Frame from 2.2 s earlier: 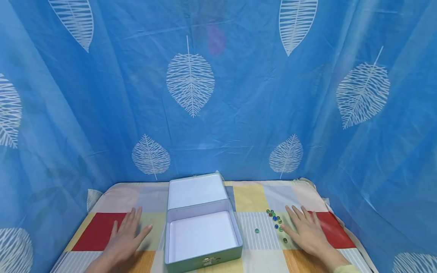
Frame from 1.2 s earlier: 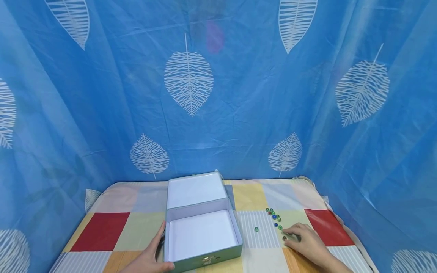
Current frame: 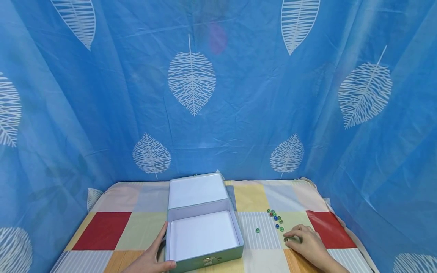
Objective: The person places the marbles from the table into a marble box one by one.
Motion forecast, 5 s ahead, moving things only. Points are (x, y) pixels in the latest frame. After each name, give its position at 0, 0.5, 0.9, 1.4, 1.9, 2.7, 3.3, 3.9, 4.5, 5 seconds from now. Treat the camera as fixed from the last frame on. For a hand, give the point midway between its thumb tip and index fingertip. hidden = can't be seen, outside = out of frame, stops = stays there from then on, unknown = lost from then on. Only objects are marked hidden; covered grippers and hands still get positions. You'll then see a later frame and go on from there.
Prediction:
dark green glass marble: (286, 240) (286, 240) (286, 239) (285, 238) (285, 239) (278, 229) (232, 209) (210, 210) (200, 216) (200, 216)
right hand: (286, 243) (286, 243) (286, 241) (286, 241) (287, 242) (281, 232) (234, 216) (211, 221) (212, 221) (226, 212)

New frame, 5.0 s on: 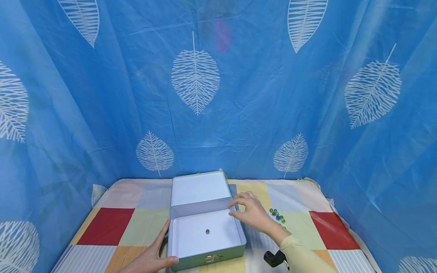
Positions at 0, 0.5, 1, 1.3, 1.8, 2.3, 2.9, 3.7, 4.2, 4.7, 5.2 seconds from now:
right hand: (230, 212) (257, 207) (281, 219) (286, 229) stops

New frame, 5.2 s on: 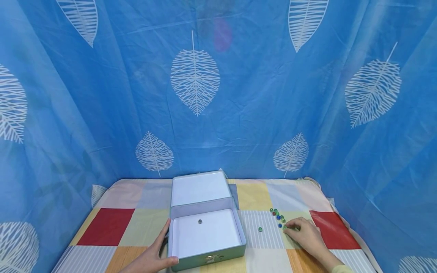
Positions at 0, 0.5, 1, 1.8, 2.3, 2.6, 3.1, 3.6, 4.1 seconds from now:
green glass marble: (285, 228) (271, 216) (242, 214) (221, 222) (203, 221) stops
right hand: (287, 230) (271, 217) (242, 214) (219, 222) (219, 219) (233, 208) (257, 205) (280, 208) (287, 218)

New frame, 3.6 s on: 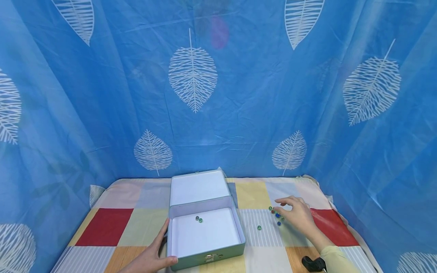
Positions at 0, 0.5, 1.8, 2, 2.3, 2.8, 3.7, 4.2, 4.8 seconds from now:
yellow-green glass marble: (282, 219) (282, 219) (278, 216) (278, 216) (278, 216) (278, 216) (266, 205) (229, 205) (208, 213)
right hand: (277, 206) (285, 215) (282, 220) (282, 220) (283, 221) (283, 221) (271, 208) (233, 208) (212, 217)

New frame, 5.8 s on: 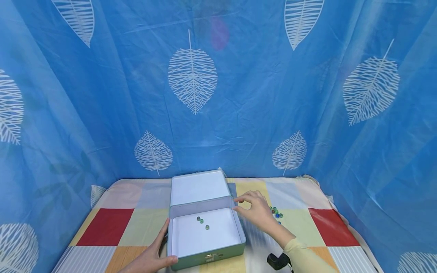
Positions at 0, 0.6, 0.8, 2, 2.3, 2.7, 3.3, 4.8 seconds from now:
teal green glass marble: (259, 228) (259, 228) (259, 228) (259, 228) (260, 228) (260, 228) (259, 228) (235, 206)
right hand: (235, 206) (261, 208) (265, 215) (261, 230) (261, 231) (261, 231) (260, 232) (236, 209)

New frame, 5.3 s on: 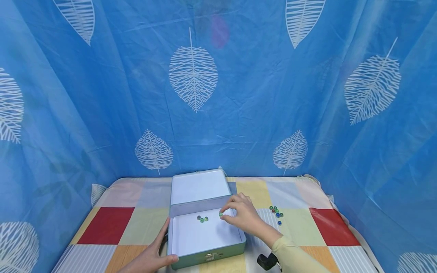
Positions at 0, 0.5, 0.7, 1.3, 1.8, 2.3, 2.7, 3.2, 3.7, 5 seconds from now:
teal green glass marble: (221, 215) (206, 222) stops
right hand: (222, 217) (222, 216) (231, 211) (266, 212) (280, 224) stops

